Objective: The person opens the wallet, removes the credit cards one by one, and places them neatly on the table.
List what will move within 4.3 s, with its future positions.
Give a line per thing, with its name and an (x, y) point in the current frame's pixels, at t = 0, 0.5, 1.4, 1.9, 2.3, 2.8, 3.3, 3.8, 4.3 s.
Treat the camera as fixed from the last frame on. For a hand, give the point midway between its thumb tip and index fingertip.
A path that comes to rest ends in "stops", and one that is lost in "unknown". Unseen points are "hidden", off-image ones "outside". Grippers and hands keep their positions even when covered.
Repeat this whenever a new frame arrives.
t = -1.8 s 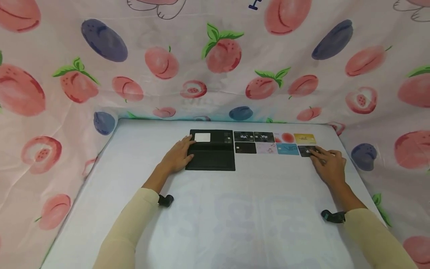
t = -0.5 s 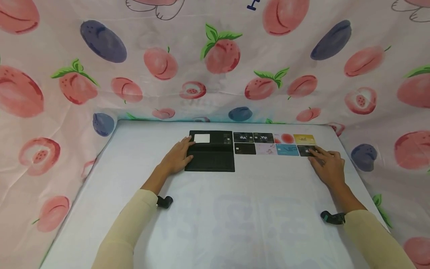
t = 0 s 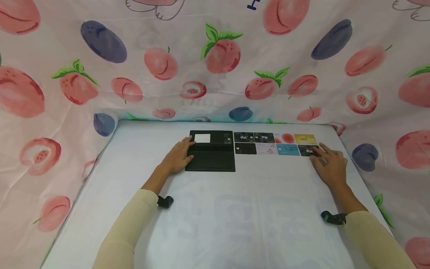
right hand: (314, 151) (315, 152) (282, 151) (263, 147) (250, 144) (237, 140) (228, 137) stops

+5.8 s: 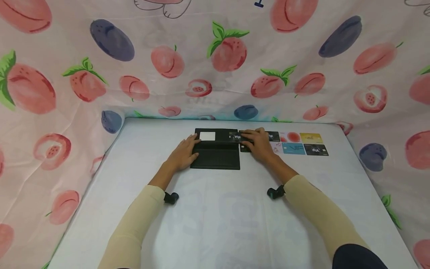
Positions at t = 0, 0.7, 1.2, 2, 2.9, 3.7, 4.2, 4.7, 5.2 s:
black VIP card: (236, 136) (242, 139) (242, 141) (249, 149) (252, 156) stops
right hand: (242, 137) (249, 139) (252, 144) (257, 151) (259, 158) (258, 161) stops

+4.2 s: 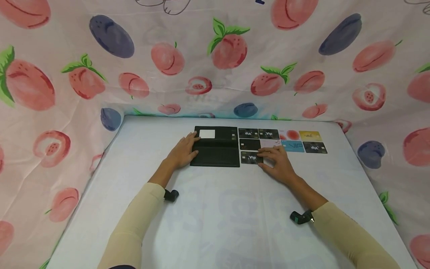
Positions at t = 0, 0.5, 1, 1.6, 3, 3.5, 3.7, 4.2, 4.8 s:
right hand: (258, 160) (258, 160) (258, 160) (258, 159) (249, 146) (244, 141) (242, 139) (239, 136) (235, 134)

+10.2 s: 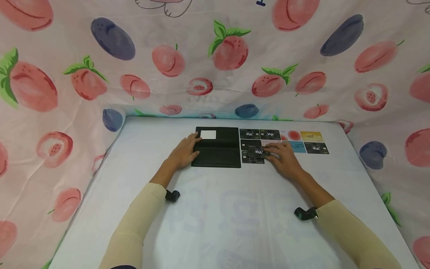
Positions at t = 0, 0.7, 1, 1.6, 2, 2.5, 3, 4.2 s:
black VIP card: (258, 152) (268, 156) (272, 157) (275, 158) (275, 159) (275, 158) (275, 158) hidden
right hand: (266, 153) (275, 157) (279, 159) (283, 160) stops

